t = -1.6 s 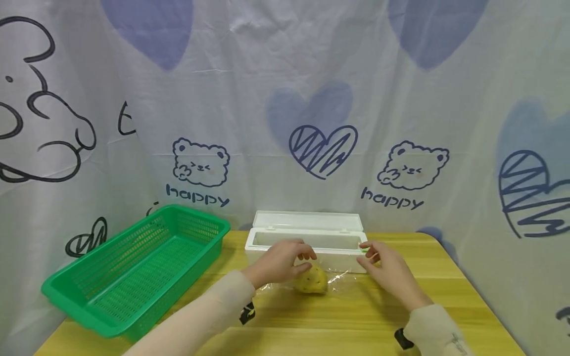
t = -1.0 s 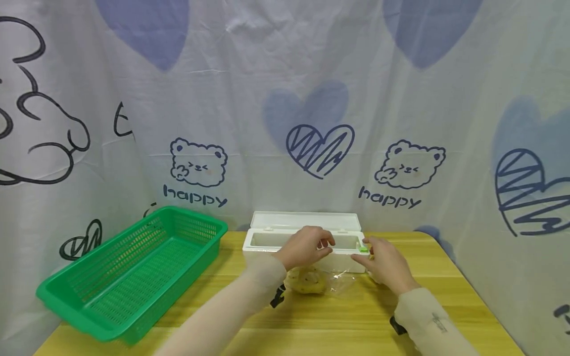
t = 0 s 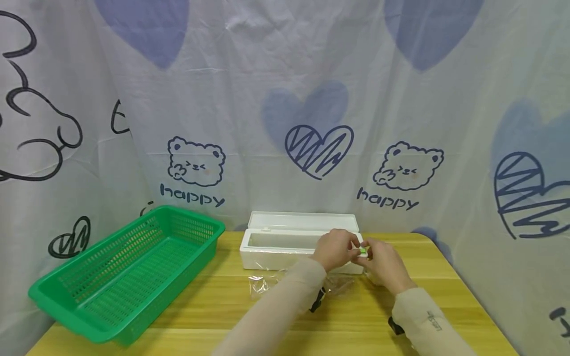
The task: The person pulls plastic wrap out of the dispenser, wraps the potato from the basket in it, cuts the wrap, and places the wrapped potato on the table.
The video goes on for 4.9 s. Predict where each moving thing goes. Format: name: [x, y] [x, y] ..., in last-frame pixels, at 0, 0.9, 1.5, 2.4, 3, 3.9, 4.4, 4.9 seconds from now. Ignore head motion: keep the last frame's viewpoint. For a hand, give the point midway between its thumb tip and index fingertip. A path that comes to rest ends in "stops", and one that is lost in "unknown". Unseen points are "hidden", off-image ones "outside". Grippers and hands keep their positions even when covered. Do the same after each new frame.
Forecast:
green slide cutter: [362, 250] [362, 250] [360, 250] [357, 250] [340, 251] [312, 249] stops
left hand: [353, 246] [354, 248] [351, 248] [348, 248] [333, 248] [308, 247] [303, 247] [303, 247]

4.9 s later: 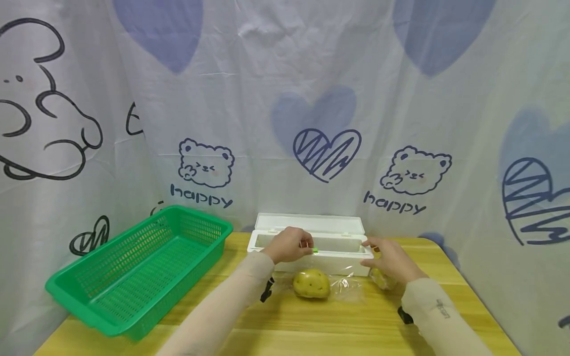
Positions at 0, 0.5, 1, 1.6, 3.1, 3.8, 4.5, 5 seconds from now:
yellow potato: [312, 284] [312, 284] [312, 284] [312, 284] [313, 284] [313, 284] [312, 300] [311, 305]
sheet of clear plastic wrap: [312, 282] [312, 282] [312, 282] [312, 282] [318, 282] [319, 282] [312, 298] [311, 304]
green slide cutter: [314, 250] [309, 251] [282, 248] [261, 247] [253, 246] stops
left hand: [309, 248] [304, 248] [279, 246] [259, 245] [308, 278] [309, 278] [304, 292] [304, 293]
right hand: [355, 250] [356, 252] [356, 252] [356, 251] [356, 251] [335, 263] [317, 296] [316, 298]

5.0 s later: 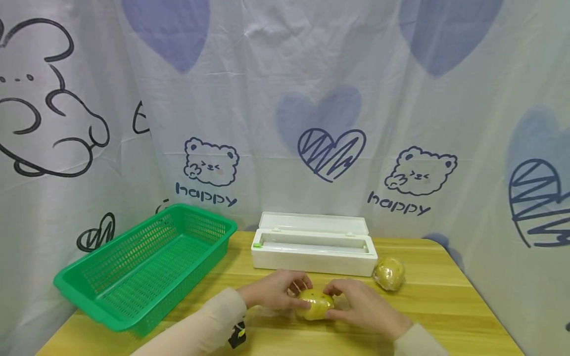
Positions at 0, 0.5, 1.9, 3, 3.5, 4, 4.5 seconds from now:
sheet of clear plastic wrap: [314, 304] [314, 303] [310, 302] [311, 297] [311, 306] [314, 308] [317, 316]
left hand: [308, 292] [306, 294] [300, 284] [302, 290] [302, 299] [303, 300] [308, 293]
right hand: [319, 297] [320, 294] [322, 284] [316, 290] [314, 301] [316, 308] [322, 322]

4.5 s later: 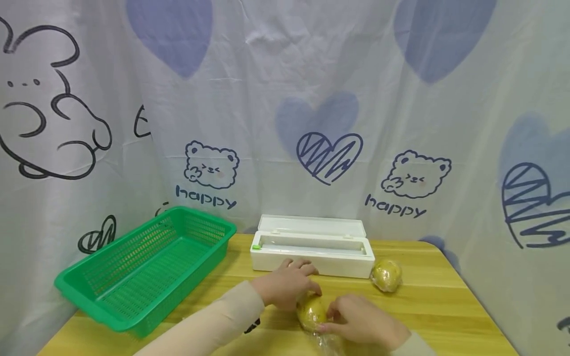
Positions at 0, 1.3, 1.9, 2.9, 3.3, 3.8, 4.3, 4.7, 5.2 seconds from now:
sheet of clear plastic wrap: [315, 316] [310, 312] [310, 312] [310, 312] [311, 309] stops
left hand: [307, 293] [298, 355] [294, 354] [298, 349] [303, 331] [305, 305] [304, 299] [305, 299] [303, 293]
right hand: [320, 321] outside outside [310, 347] [313, 330] [315, 305] [313, 298] stops

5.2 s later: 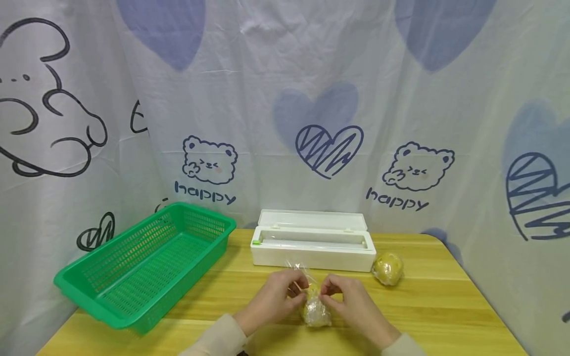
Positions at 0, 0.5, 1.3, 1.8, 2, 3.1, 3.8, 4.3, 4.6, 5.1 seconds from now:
sheet of clear plastic wrap: [313, 302] [315, 302] [314, 301] [313, 301] [312, 302] [320, 307] [317, 312] stops
left hand: [303, 288] [310, 299] [308, 302] [307, 303] [303, 298] [300, 292] [305, 320] [304, 330] [303, 330] [301, 341]
right hand: [316, 291] [319, 294] [318, 302] [318, 302] [316, 299] [317, 301] [326, 331] [318, 345] [319, 344] [317, 340]

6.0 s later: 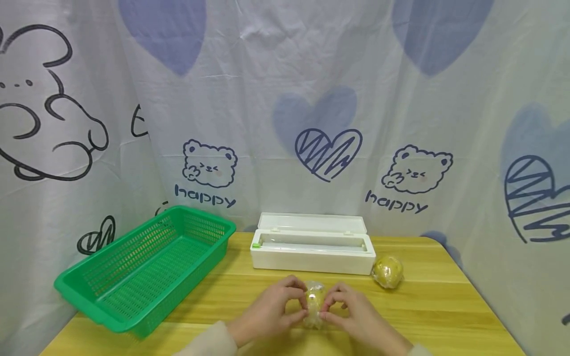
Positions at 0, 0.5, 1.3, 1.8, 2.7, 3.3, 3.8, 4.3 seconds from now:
left hand: [304, 306] [306, 293] [307, 287] [308, 298] [308, 300] [307, 299] [306, 294] [305, 293]
right hand: [316, 307] [316, 295] [311, 291] [313, 301] [313, 292] stops

